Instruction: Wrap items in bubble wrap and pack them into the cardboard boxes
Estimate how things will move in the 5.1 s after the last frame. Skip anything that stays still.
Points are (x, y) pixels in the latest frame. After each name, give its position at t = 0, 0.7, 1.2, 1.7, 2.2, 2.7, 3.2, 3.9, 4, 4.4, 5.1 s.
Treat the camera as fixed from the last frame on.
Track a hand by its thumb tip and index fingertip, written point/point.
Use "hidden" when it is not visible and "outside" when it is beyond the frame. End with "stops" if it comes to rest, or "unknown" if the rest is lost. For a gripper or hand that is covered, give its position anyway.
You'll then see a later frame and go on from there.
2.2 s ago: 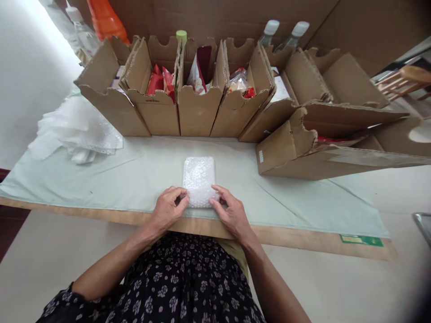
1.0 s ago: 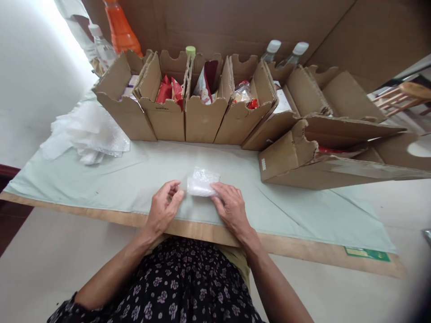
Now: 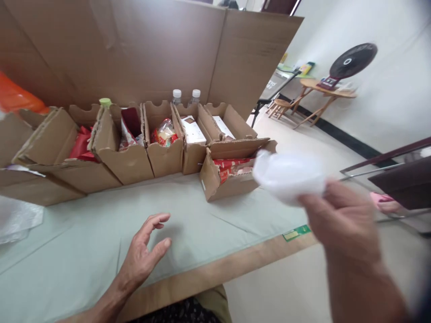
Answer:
bubble wrap sheet: (290, 177) (262, 154) (247, 168) (234, 180) (235, 173) (230, 179) (227, 181) (223, 175) (218, 184) (161, 213) (225, 207)
cardboard box with red snack packets: (236, 170) (236, 170) (236, 170) (236, 170) (236, 170) (236, 170) (236, 170) (241, 173) (240, 180) (189, 196) (241, 194)
left hand: (167, 237)/(168, 218) (177, 231)/(182, 223) (178, 230)/(184, 222) (177, 231)/(183, 222) (178, 229)/(183, 222) (177, 230)/(184, 221) (179, 225)/(185, 221) unknown
right hand: (291, 191)/(289, 179) (271, 147)/(267, 150) unknown

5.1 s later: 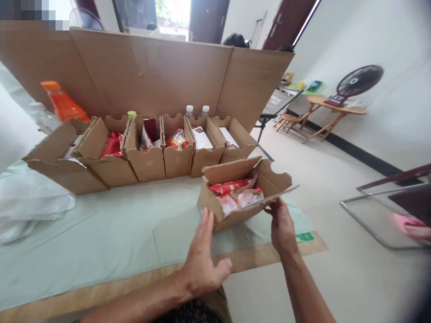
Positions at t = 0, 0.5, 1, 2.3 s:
bubble wrap sheet: (228, 205) (273, 203) (267, 162) hidden
cardboard box with red snack packets: (242, 194) (274, 194) (267, 157) (253, 148)
left hand: (225, 261)/(211, 214) (210, 229)/(218, 217) (209, 227)/(218, 219) (208, 215)/(203, 191)
right hand: (280, 203)/(270, 190) (263, 229)/(269, 214) (264, 177)/(262, 172) unknown

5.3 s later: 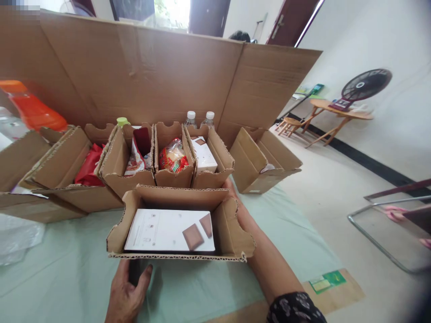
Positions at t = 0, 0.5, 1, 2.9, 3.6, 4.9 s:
cardboard box with white carton: hidden hidden (186, 223) (152, 220) stops
bubble wrap sheet: hidden hidden hidden hidden outside (166, 294)

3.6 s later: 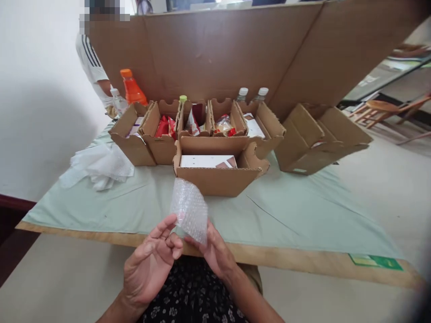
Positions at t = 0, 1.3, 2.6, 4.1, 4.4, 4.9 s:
bubble wrap sheet: (189, 211) (216, 223) (166, 215) (158, 214) stops
left hand: (153, 239)/(172, 217) (195, 225)/(203, 220) (153, 210)/(158, 196) (153, 230)/(156, 220) (152, 232)/(156, 226) (144, 226)/(141, 217)
right hand: (207, 228)/(195, 213) (211, 231)/(204, 219) (185, 238)/(183, 223) (171, 231)/(164, 227) (169, 224)/(165, 218) (169, 218)/(165, 215)

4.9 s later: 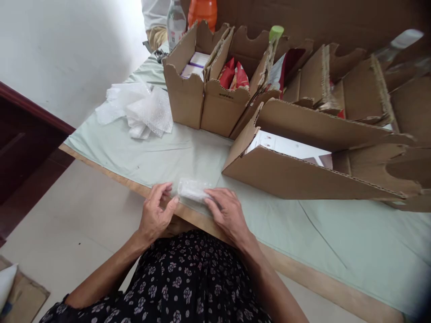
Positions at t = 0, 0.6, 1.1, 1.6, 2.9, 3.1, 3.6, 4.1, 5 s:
cardboard box with white carton: (313, 157) (313, 157) (313, 157) (313, 157) (326, 174) (377, 239) (327, 223) (370, 237) outside
bubble wrap sheet: (193, 190) (227, 234) outside (348, 177) (395, 205) hidden hidden hidden outside
left hand: (177, 197)/(175, 185) (224, 236)/(230, 235) (226, 205)/(228, 204) (227, 207)/(233, 207) (264, 212)/(252, 166) (272, 239)/(267, 194) (253, 237)/(243, 205) (272, 253)/(266, 222) (361, 232)/(335, 184)
right hand: (205, 197)/(200, 192) (232, 243)/(234, 220) outside (356, 169)/(353, 180) (359, 237)/(368, 222) (374, 277)/(394, 265) (349, 269)/(365, 257) (376, 278)/(379, 265) unknown

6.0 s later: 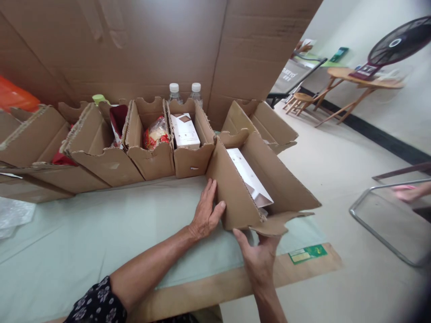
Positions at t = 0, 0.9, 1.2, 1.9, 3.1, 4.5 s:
cardboard box with white carton: (256, 184) (229, 141) (222, 134) stops
cardboard box with white carton: (189, 138) (189, 138) (189, 138) (189, 138) (228, 224) (167, 172)
left hand: (223, 202)/(216, 180) (215, 197)/(209, 181) (215, 196)/(210, 182) (186, 281)/(199, 261) (157, 259)/(160, 225) outside

